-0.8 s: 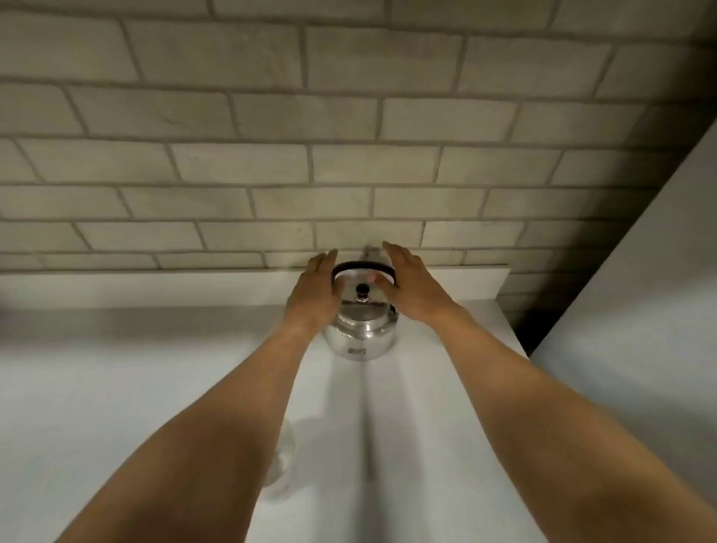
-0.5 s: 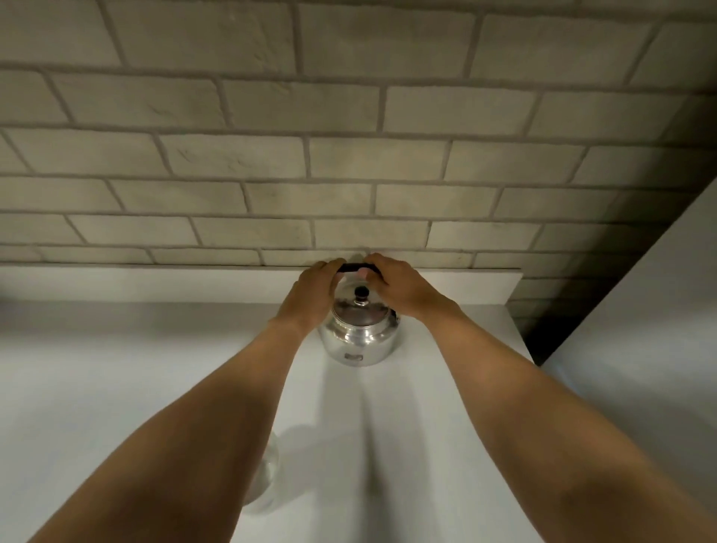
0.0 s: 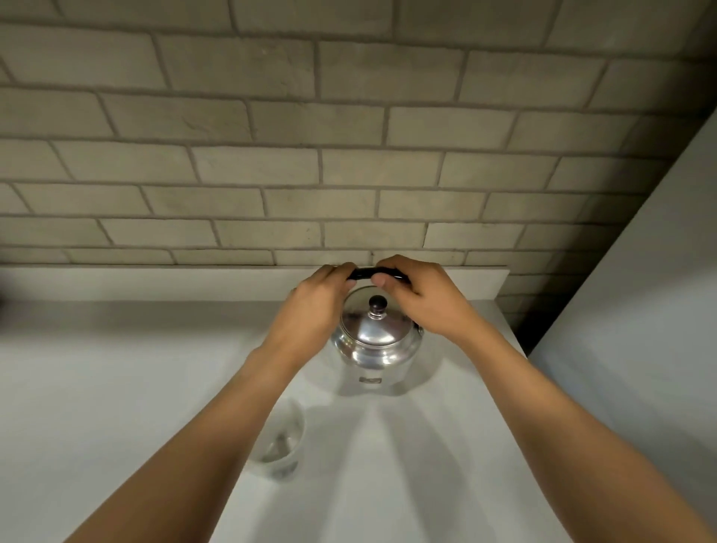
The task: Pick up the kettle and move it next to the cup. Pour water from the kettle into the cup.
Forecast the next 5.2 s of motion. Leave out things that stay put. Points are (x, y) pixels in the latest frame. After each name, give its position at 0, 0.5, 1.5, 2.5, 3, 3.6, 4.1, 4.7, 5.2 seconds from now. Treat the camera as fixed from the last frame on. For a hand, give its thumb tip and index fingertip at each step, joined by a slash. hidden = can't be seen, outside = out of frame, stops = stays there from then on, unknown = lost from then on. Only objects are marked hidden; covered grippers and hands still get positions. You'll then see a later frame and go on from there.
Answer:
silver kettle with black handle: (376, 336) (395, 436) (386, 444) (404, 426) (408, 422) (406, 418) (399, 418) (393, 415) (388, 412)
left hand: (348, 282)/(354, 276) (380, 451)/(378, 405) (391, 454)/(356, 392) (388, 429)/(350, 375) (386, 425)/(349, 370) (382, 418)/(345, 370) (371, 420)/(338, 371) (367, 416)/(337, 369) (359, 416)/(334, 371)
right hand: (378, 275)/(371, 277) (394, 355)/(387, 350) (339, 362)/(338, 353) (282, 368)/(292, 354) (277, 363)/(292, 351) (269, 363)/(290, 355) (259, 369)/(292, 360) (252, 374)/(282, 361) (251, 371)/(279, 357)

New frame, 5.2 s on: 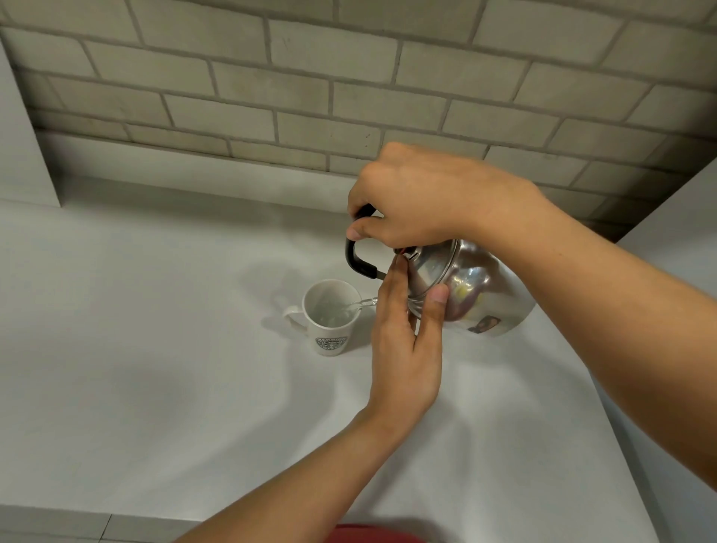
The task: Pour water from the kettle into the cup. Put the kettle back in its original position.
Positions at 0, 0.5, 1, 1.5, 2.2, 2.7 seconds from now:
silver kettle with black handle: (464, 280) (461, 286) (453, 299) (460, 321) (428, 236) (406, 226)
left hand: (436, 281)/(406, 251) (431, 289)/(401, 254) (451, 314)/(432, 269) (426, 261)/(429, 230) (405, 185)/(414, 175) (387, 183)/(399, 176)
right hand: (344, 229)/(364, 226) (349, 225)/(364, 227) (423, 221)/(417, 217) (473, 253)/(465, 245) (470, 199)/(462, 184) (439, 193)/(431, 189)

